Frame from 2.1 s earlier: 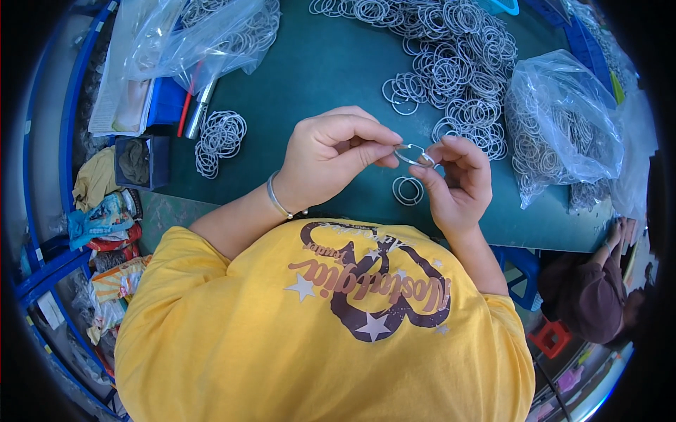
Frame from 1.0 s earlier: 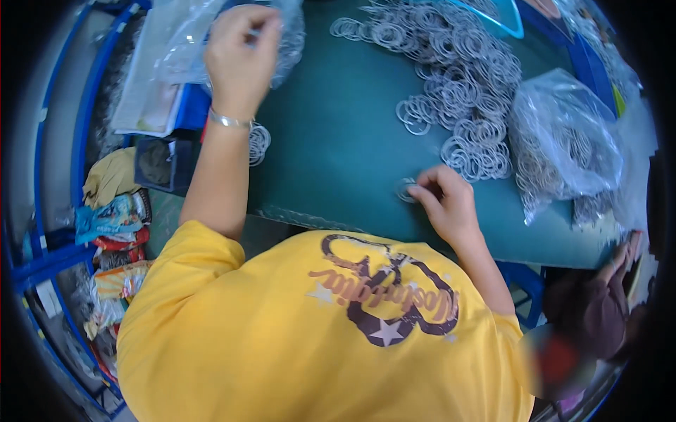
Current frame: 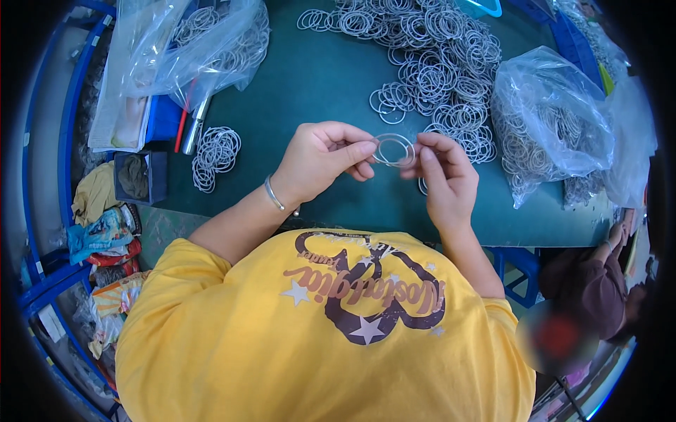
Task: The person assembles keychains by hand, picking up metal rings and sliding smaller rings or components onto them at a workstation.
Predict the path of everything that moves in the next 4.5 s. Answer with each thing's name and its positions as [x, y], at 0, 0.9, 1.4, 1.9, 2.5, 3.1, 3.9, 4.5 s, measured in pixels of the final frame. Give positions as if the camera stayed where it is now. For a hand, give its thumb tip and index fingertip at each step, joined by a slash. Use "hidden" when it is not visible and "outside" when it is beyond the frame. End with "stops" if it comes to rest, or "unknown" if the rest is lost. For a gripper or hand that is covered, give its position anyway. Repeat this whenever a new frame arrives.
bunch of linked metal rings: [390, 102] [390, 127] [383, 129] [387, 135] [372, 128] [395, 142] [390, 149] [361, 131]
left hand: [370, 145]/[376, 143] [382, 117]/[377, 110] [370, 121]/[372, 123] [381, 142]/[378, 128] [369, 130]/[367, 115] [365, 134]/[367, 124] [364, 136]/[364, 132] [353, 126]/[356, 113]
right hand: [423, 151]/[427, 134] [419, 135]/[422, 118] [410, 135]/[408, 131] [422, 132]/[402, 134] [524, 105]/[530, 91] [403, 138]/[405, 136] [417, 134]/[412, 121] [400, 128]/[390, 115]

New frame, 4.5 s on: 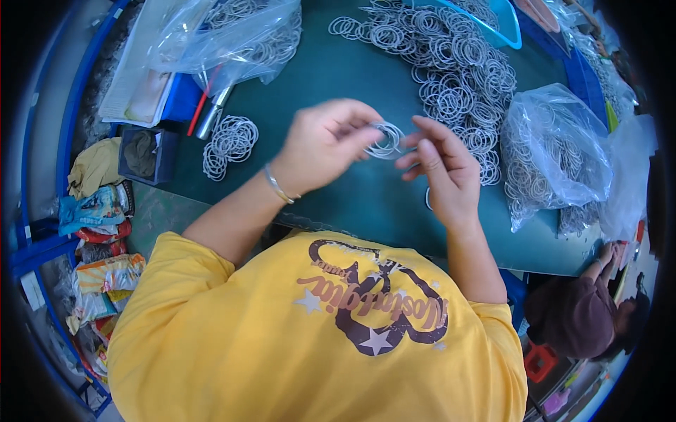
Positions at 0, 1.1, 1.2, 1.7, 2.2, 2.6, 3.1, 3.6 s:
bunch of linked metal rings: [384, 140] [400, 153] [394, 154] [381, 171] [391, 167] [391, 168] [401, 171] [403, 173]
left hand: [376, 134]/[379, 123] [382, 143]/[387, 141] [381, 144]/[385, 140] [379, 157]/[377, 154] [376, 150]/[372, 143] [377, 147]/[375, 141] [385, 162]/[394, 147] [385, 165]/[387, 160]
right hand: [419, 143]/[411, 129] [420, 157]/[424, 153] [410, 164]/[414, 159] [396, 184]/[396, 181] [408, 163]/[403, 163] [404, 159]/[399, 160] [412, 159]/[406, 156] [425, 164]/[417, 155]

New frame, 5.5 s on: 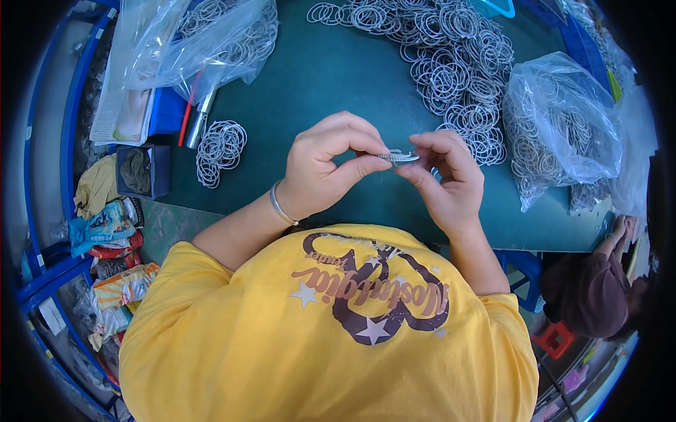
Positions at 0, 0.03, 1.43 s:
bunch of linked metal rings: [399, 157] [398, 157] [414, 128]
left hand: [381, 164]/[382, 152] [381, 164]/[381, 151] [321, 161]/[318, 155]
right hand: [400, 166]/[412, 145] [400, 166]/[411, 145] [419, 120]/[417, 130]

